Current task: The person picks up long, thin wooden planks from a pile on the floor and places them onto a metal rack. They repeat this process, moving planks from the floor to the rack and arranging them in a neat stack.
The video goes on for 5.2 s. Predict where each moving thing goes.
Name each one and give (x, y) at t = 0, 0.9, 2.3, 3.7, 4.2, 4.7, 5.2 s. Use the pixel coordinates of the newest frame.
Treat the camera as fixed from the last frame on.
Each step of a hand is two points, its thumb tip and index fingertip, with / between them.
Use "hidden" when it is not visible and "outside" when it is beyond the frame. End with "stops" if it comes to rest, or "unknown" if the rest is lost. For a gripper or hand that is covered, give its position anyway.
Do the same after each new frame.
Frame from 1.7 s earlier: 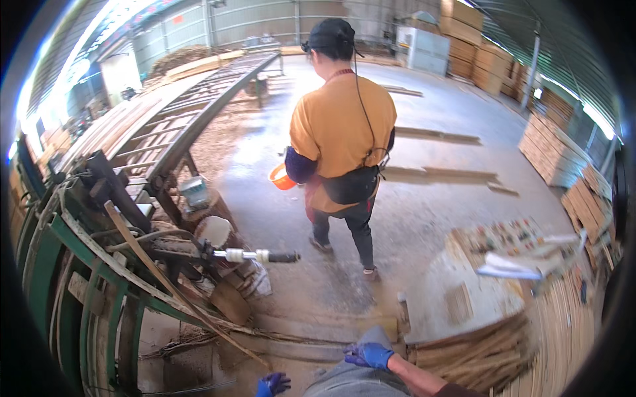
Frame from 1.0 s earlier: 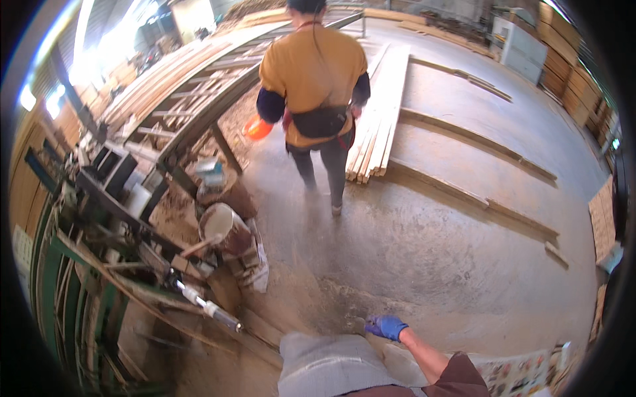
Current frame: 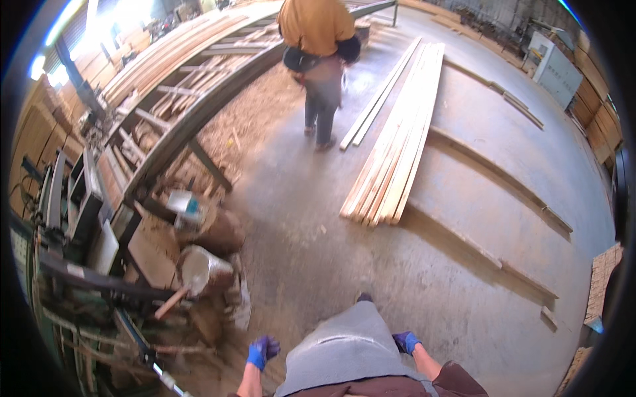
long pale wooden plank: (383, 91) (383, 91) (383, 91) (358, 64) (349, 51) stops
left hand: (266, 336)/(273, 339) (229, 214)/(234, 214) (302, 115)/(303, 113) (316, 110)/(314, 117) (319, 90)/(318, 96) stops
right hand: (392, 336)/(390, 341) (353, 231)/(351, 240) (335, 141)/(344, 148) (325, 104)/(332, 113) (305, 90)/(308, 96) (309, 93)/(312, 95) (308, 88)/(313, 93)

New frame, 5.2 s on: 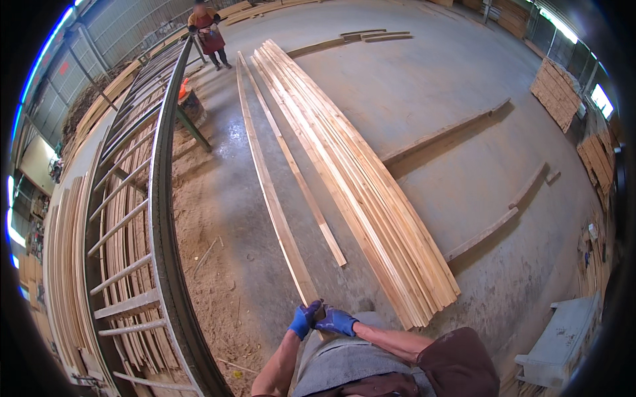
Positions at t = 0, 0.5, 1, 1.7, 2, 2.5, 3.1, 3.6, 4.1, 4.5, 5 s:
long pale wooden plank: (266, 184) (284, 187) (293, 198) (300, 200) (288, 199) (272, 193) (275, 193) (282, 202) (289, 227) (291, 235) (294, 232)
long knotty wooden plank: (326, 181) (326, 181) (326, 181) (326, 181) (326, 181) (326, 181) (326, 181) (326, 181) (326, 181) (344, 219) (336, 219)
left hand: (317, 301)/(322, 302) (322, 300)/(330, 302) (318, 303)/(325, 306) (319, 296)/(327, 300) (318, 302)/(325, 309) (296, 299)/(316, 310) (296, 299)/(313, 310) (299, 302)/(310, 311) (302, 311)/(310, 321) (301, 315)/(309, 325) (306, 312)/(313, 322)
right hand: (314, 324)/(316, 314) (326, 323)/(333, 333) (323, 318)/(329, 328) (335, 313)/(331, 320) (339, 319)/(335, 320) (355, 325)/(352, 328) (381, 337)/(378, 342) (388, 352)/(383, 356) (401, 351)/(400, 353) (402, 332)/(404, 334) (395, 325)/(392, 331)

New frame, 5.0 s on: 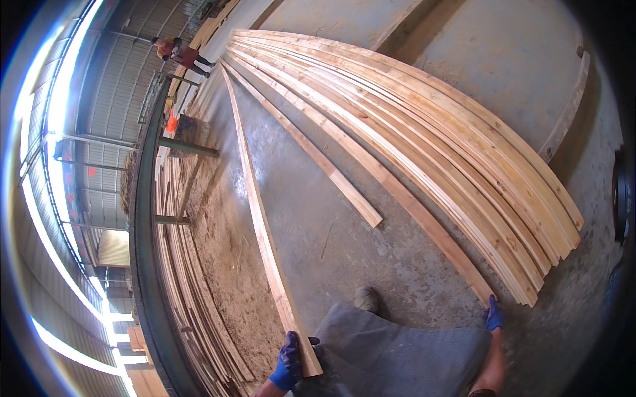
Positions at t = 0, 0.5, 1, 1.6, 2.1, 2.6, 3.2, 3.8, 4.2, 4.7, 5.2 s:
long pale wooden plank: (256, 208) (252, 189) (211, 172) (155, 208) (159, 216) (153, 242) (149, 241) (134, 198) (120, 226) (146, 243) (160, 211)
long knotty wooden plank: (363, 159) (346, 159) (260, 137) (140, 185) (138, 202) (108, 254) (103, 249) (90, 210) (123, 223) (147, 236) (161, 208)
left hand: (290, 334)/(315, 343) (302, 326)/(328, 338) (301, 348)/(327, 359) (255, 380)/(290, 387) (241, 386)/(268, 394) (222, 386)/(248, 393) (220, 389)/outside (215, 392)/(250, 390) outside outside outside
right hand: (492, 298)/(488, 306) (470, 300)/(468, 305) (451, 369)/(448, 370) outside outside outside outside outside outside (194, 278)/(205, 288) (196, 279)/(199, 295)

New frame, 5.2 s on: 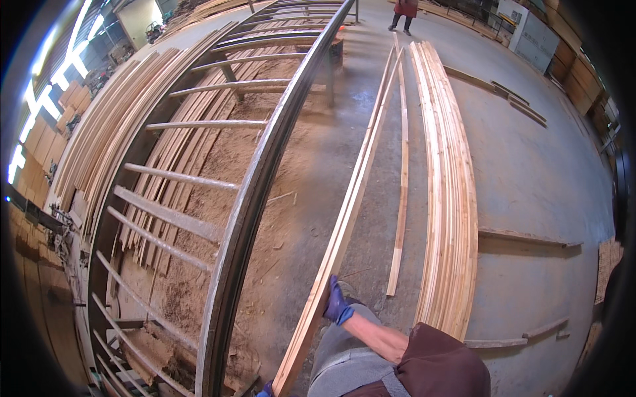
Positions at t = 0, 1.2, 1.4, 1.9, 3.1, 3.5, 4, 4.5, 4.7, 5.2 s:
long pale wooden plank: (350, 194) (367, 149) (342, 119) (253, 116) (234, 143) (232, 149) (175, 131) (176, 119) stops
long knotty wooden plank: (357, 197) (368, 147) (341, 119) (243, 119) (222, 139) (217, 146) (216, 106) (216, 101) (235, 99) (240, 94)
left hand: outside outside outside outside (200, 275)/(190, 274) (188, 291)/(189, 293) (107, 257)/(106, 261) (190, 291)/(185, 299) (191, 296)/(189, 304) (191, 335)/(192, 330)
right hand: (335, 276)/(317, 281) (362, 240)/(342, 253) (342, 220)/(323, 233) (237, 203)/(231, 215) (215, 157)/(223, 165) (222, 175)/(226, 181) (224, 178)/(227, 182) (221, 159)/(225, 166) (225, 144)/(222, 155) (224, 163)/(225, 169)

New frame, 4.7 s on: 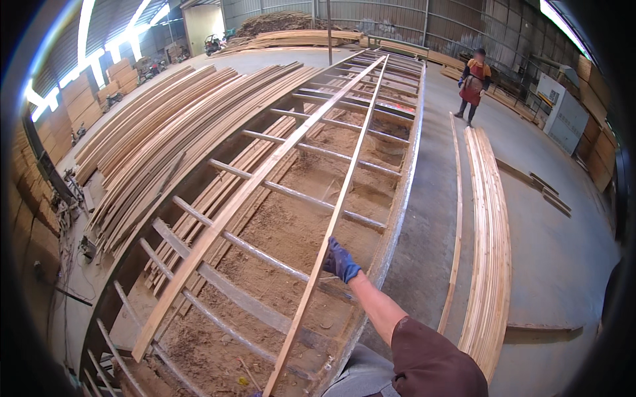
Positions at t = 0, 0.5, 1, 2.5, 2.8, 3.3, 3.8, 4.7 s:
long knotty wooden plank: (347, 184) (361, 184) (359, 187) (345, 196) (362, 183) stops
thin plank with reddish section: (459, 213) (459, 213) (459, 213) (459, 213) (459, 213) (450, 297) (453, 283) (491, 254)
left hand: outside outside outside (274, 373)/(260, 357) (396, 385)/(395, 375) (400, 376)/(399, 365) (405, 365)/(404, 358) (470, 351)/(458, 355)
right hand: (332, 237)/(322, 247) (333, 263)/(327, 267) (322, 271)/(329, 278) (408, 345)/(409, 340) (433, 388)/(435, 389) (424, 377)/(432, 378) (425, 373)/(432, 372) (451, 374)/(441, 373)

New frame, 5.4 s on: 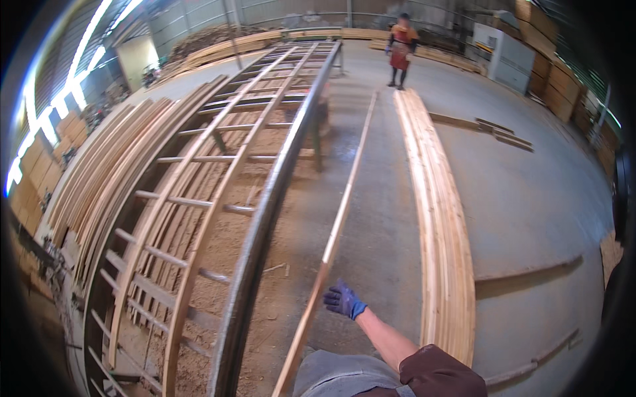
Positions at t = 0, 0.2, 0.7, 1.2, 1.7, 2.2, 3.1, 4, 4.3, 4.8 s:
long knotty wooden plank: (229, 174) (229, 174) (229, 174) (229, 174) (229, 174) (229, 174) (230, 179) (252, 148) (258, 139) (272, 136)
thin plank with reddish section: (340, 218) (330, 225) (327, 187) (325, 160) (282, 133) (249, 142) (254, 174) (238, 145) (247, 137) (268, 135)
left hand: outside outside (234, 395)/outside outside (223, 390)/(209, 383) (212, 385)/(194, 378) (179, 325)/(170, 320) (195, 330)/(182, 325) (193, 340)/(185, 337) (209, 375)/(197, 371)
right hand: (340, 279)/(327, 287) (321, 270)/(313, 275) (330, 224)/(316, 231) (318, 218)/(301, 229) (273, 199)/(266, 207) (242, 205)/(248, 211) (251, 189)/(255, 193) (225, 237)/(218, 230) (228, 245)/(224, 238) (236, 266)/(230, 258)

